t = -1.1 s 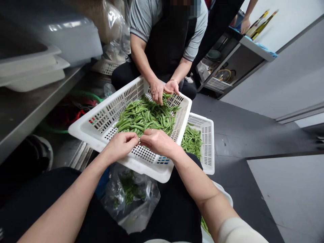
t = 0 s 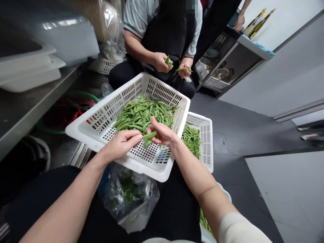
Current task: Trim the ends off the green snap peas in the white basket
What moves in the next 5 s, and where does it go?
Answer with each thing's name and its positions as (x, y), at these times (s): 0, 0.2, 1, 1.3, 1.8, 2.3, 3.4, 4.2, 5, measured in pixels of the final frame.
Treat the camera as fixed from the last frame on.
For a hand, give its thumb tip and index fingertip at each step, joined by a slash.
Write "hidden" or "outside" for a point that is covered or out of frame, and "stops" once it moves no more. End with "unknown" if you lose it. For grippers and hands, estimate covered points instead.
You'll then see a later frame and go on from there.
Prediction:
green snap pea pod: (149, 136) (146, 142) hidden hidden hidden hidden hidden hidden hidden
green snap pea pod: hidden hidden (144, 137) (143, 127) (144, 132) (146, 135) hidden hidden hidden
green snap pea pod: hidden hidden hidden hidden hidden hidden (141, 122) (142, 132) (146, 124)
left hand: (143, 135)/(131, 145) (140, 129)/(133, 139) (123, 126)/(126, 127) (137, 133)/(136, 137) (141, 138)/(138, 146) (133, 127)/(128, 135) (131, 129)/(130, 131) (135, 135)/(133, 141) (140, 129)/(133, 139)
right hand: (147, 120)/(150, 136) (135, 135)/(143, 139) (146, 139)/(146, 139) (142, 122)/(153, 126) (138, 122)/(143, 128) (141, 129)/(140, 132) (149, 120)/(151, 126) (135, 136)/(141, 137) (150, 112)/(147, 119)

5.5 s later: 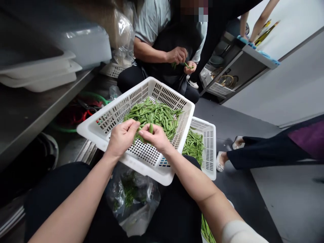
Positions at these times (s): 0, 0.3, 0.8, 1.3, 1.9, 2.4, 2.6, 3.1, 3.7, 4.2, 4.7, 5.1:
green snap pea pod: (151, 128) (159, 110) hidden hidden hidden hidden hidden hidden hidden hidden hidden hidden
green snap pea pod: hidden hidden hidden (138, 136) (141, 133) (146, 127) (146, 126) (149, 127) hidden hidden hidden hidden
left hand: (139, 124)/(134, 134) (116, 109)/(114, 121) (102, 121)/(99, 119) (133, 130)/(131, 136) (136, 133)/(135, 138) (143, 127)/(138, 135) (143, 129)/(135, 136) (136, 123)/(128, 130) (118, 123)/(109, 123) (137, 136)/(135, 142) (140, 140)/(136, 145) (131, 125)/(126, 134)
right hand: (135, 132)/(143, 135) (153, 103)/(153, 110) (123, 139)/(124, 138) (139, 135)/(140, 137) (145, 130)/(145, 131) (148, 120)/(150, 123) (149, 117)/(150, 123) (144, 119)/(148, 123) (129, 135)/(128, 136) (145, 129)/(149, 131) (141, 134)/(148, 133) (148, 137)/(149, 138)

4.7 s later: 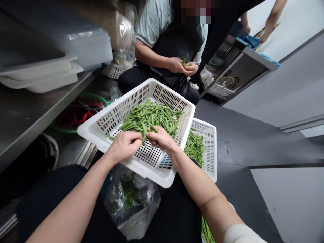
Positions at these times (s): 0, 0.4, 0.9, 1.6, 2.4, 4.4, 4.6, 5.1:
green snap pea pod: (145, 132) (147, 137) (149, 139) hidden hidden hidden hidden hidden
green snap pea pod: (112, 138) (112, 138) (112, 138) (112, 138) hidden (112, 134) (118, 118) hidden
green snap pea pod: hidden hidden hidden hidden hidden hidden (108, 136) (118, 134)
left hand: (140, 142)/(136, 147) (131, 127)/(127, 136) (144, 132)/(133, 142) (136, 198)/(137, 200) (126, 146)/(126, 151) (105, 127)/(98, 133) (89, 121)/(84, 128) (96, 125)/(99, 130)
right hand: (142, 135)/(149, 135) (149, 139)/(150, 139) (141, 143)/(144, 147) (198, 140)/(200, 139) (131, 140)/(132, 140) (105, 128)/(104, 128) (112, 114)/(108, 112) (119, 131)/(120, 134)

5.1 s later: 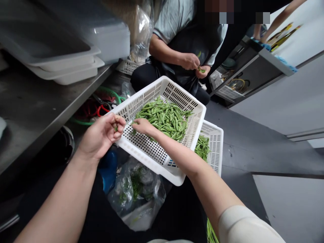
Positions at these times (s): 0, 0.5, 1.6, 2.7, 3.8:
green snap pea pod: (134, 130) (162, 134) (162, 134) hidden hidden
green snap pea pod: hidden hidden hidden (136, 126) (160, 133)
left hand: (120, 119)/(123, 125) (156, 139)/(151, 146) (156, 129)/(146, 137) (119, 117)/(110, 122) (156, 136)/(157, 137)
right hand: (133, 126)/(133, 129) (157, 124)/(157, 128) (150, 138)/(158, 137) (138, 129)/(137, 127) (161, 122)/(161, 126)

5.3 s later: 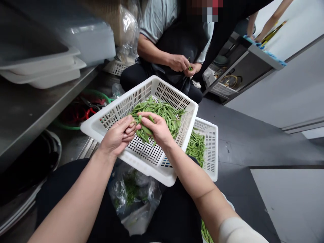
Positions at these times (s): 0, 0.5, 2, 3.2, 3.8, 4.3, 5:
green snap pea pod: (146, 129) (131, 119) hidden hidden hidden hidden hidden
green snap pea pod: hidden hidden (148, 126) (154, 131) (158, 133) (149, 138) hidden
left hand: (136, 114)/(129, 127) (118, 112)/(115, 125) (146, 133)/(143, 139) (150, 135)/(141, 145) (140, 128)/(137, 133) (148, 129)/(144, 137) (139, 126)/(133, 135)
right hand: (139, 119)/(137, 118) (125, 111)/(122, 112) (143, 135)/(152, 135) (154, 119)/(158, 126) (150, 126)/(152, 127) (143, 142)/(144, 142) (148, 141)/(150, 140)

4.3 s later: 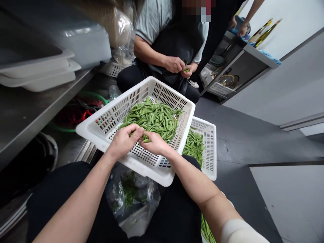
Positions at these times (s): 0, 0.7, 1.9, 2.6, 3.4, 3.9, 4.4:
green snap pea pod: hidden (139, 133) (149, 138) (166, 138) hidden hidden hidden
green snap pea pod: hidden hidden hidden hidden (162, 129) (152, 133) (149, 137)
left hand: (144, 130)/(140, 138) (135, 127)/(129, 136) (137, 129)/(133, 137) (140, 135)/(130, 148) unknown
right hand: (140, 143)/(140, 143) (144, 142)/(146, 140) (145, 138)/(151, 141) (167, 126)/(166, 130) (164, 131)/(163, 129) (153, 131)/(151, 131) (148, 131)/(147, 132)

